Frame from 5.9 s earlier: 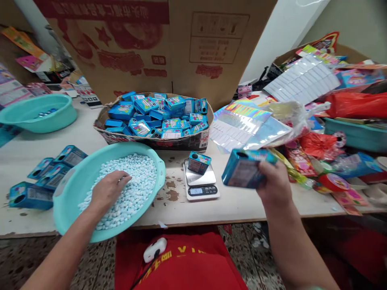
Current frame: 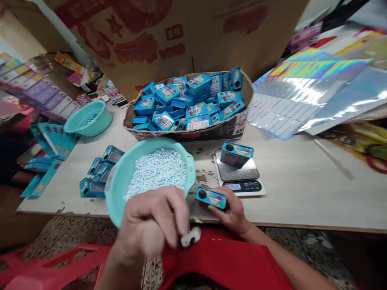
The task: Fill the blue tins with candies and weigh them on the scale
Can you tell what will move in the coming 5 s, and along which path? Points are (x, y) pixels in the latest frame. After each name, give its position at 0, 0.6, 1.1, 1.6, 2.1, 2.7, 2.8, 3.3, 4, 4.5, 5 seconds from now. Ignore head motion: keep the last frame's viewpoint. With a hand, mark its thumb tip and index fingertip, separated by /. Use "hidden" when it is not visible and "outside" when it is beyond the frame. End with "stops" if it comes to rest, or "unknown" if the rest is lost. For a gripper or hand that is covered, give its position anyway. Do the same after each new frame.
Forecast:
blue candy tin: (236, 155) (236, 155) (218, 149) (155, 169) (169, 168) (231, 155) stops
blue candy tin: (211, 199) (206, 190) stops
left hand: (170, 197)/(168, 214) (170, 180)/(167, 184) (123, 163)/(126, 173) (83, 141)/(113, 154) (84, 144)/(112, 156) (157, 181)/(154, 174) (156, 180)/(153, 173) (156, 175)/(154, 173) (166, 178)/(164, 175) (170, 195)/(168, 194) (141, 161)/(143, 169)
right hand: (211, 204)/(213, 191) (210, 207)/(216, 184) (212, 158)/(219, 142) (145, 181)/(148, 165) (160, 184)/(165, 163) (243, 166)/(252, 148) (270, 178)/(284, 161) (275, 198)/(290, 185) (271, 197)/(279, 187) (272, 200)/(276, 192) (235, 161)/(244, 145)

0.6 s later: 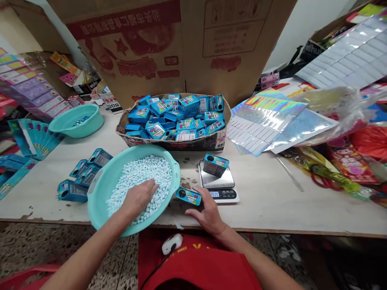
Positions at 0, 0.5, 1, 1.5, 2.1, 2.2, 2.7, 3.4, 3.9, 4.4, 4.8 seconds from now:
blue candy tin: (215, 165) (199, 160) (144, 174) (156, 174) (213, 167) (211, 167) (211, 167) (211, 167) (211, 167) (213, 165) (161, 161)
left hand: (156, 187)/(153, 190) (115, 166)/(116, 176) (89, 143)/(110, 157) (88, 146)/(108, 158) (144, 187)/(142, 180) (143, 185)/(141, 179) (144, 181)/(141, 179) (152, 185)/(151, 182) (154, 200)/(153, 199) (131, 166)/(132, 174) (115, 131)/(129, 144)
right hand: (190, 211)/(197, 190) (193, 166)/(200, 154) (134, 183)/(139, 169) (148, 185)/(154, 168) (219, 175)/(227, 161) (239, 186)/(250, 173) (244, 205)/(255, 194) (242, 205)/(248, 196) (242, 207)/(245, 200) (213, 171)/(221, 158) (154, 169)/(156, 156)

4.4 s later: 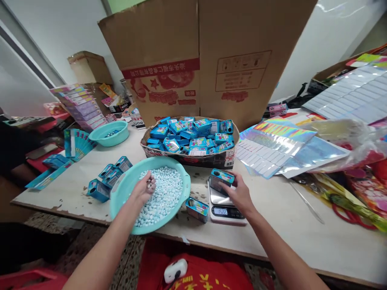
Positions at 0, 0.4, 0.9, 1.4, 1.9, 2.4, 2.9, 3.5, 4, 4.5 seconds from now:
blue candy tin: (221, 180) (176, 169) (176, 173) (229, 180) (229, 180) (229, 180) (228, 179) (171, 169) (163, 167) (160, 174)
left hand: (150, 171)/(151, 177) (149, 140)/(155, 151) (151, 142)/(157, 148) (166, 195)/(165, 193) (167, 193)/(164, 192) (165, 192)/(162, 196) (168, 187)/(167, 187) (148, 166)/(157, 163) (152, 170)/(151, 163) (145, 165)/(152, 159)
right hand: (221, 183)/(229, 173) (171, 173)/(174, 163) (177, 176)/(180, 166) (243, 191)/(258, 178) (248, 221)/(260, 211) (247, 221)/(254, 211) (228, 180)/(235, 172) (171, 170)/(167, 163) (163, 171)/(162, 162) (158, 176)/(161, 169)

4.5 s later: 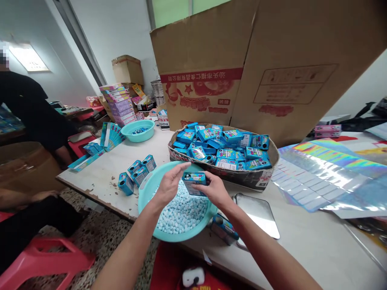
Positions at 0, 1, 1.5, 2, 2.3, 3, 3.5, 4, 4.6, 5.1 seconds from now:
blue candy tin: (195, 182) (116, 176) (117, 178) (121, 167) stops
blue candy tin: (224, 229) (224, 229) (224, 229) (228, 224) (250, 215) (223, 193) (183, 189) (185, 187) (185, 189) (188, 192)
blue candy tin: (126, 184) (126, 184) (125, 178) (129, 166) stops
left hand: (185, 171)/(190, 165) (122, 184)/(111, 175) (129, 182)/(108, 178) (127, 174)/(111, 171) (178, 219)/(181, 200) (190, 190)/(188, 186) (174, 165)/(171, 168) (177, 162)/(176, 169) (177, 162)/(177, 173) (177, 164)/(183, 172)

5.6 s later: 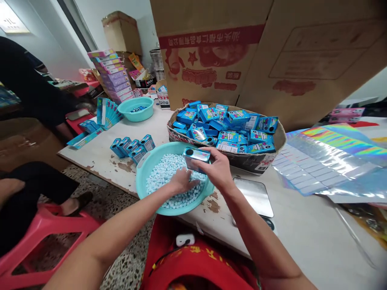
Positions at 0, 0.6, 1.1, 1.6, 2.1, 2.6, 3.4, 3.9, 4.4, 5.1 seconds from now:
blue candy tin: (197, 159) (182, 168) (182, 168) (187, 161) (188, 164) (242, 174) (261, 185) stops
blue candy tin: hidden hidden hidden hidden hidden hidden (218, 139) (274, 117) (219, 161) (184, 166)
right hand: (194, 161)/(198, 151) (180, 173)/(182, 164) (178, 172)/(182, 163) (179, 169)/(184, 161) (181, 171)/(185, 162) (235, 175)/(239, 165) (212, 146)/(208, 136) (290, 111)/(268, 111) (241, 149)/(209, 147) (179, 169)/(185, 160)

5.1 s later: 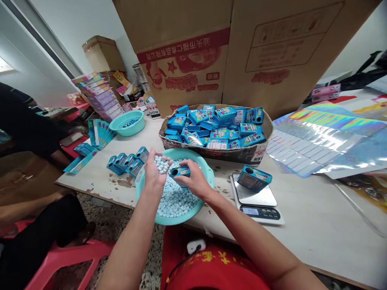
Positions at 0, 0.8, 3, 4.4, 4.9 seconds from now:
blue candy tin: (180, 172) (178, 172) (177, 174) (181, 171) (207, 176)
left hand: (155, 148)/(158, 155) (163, 149)/(164, 154) (160, 151)/(160, 156) (165, 148)/(162, 156) (173, 167)/(172, 169)
right hand: (175, 177)/(179, 166) (172, 180)/(178, 163) (172, 182)/(176, 165) (176, 178)/(181, 162) (202, 181)/(207, 165)

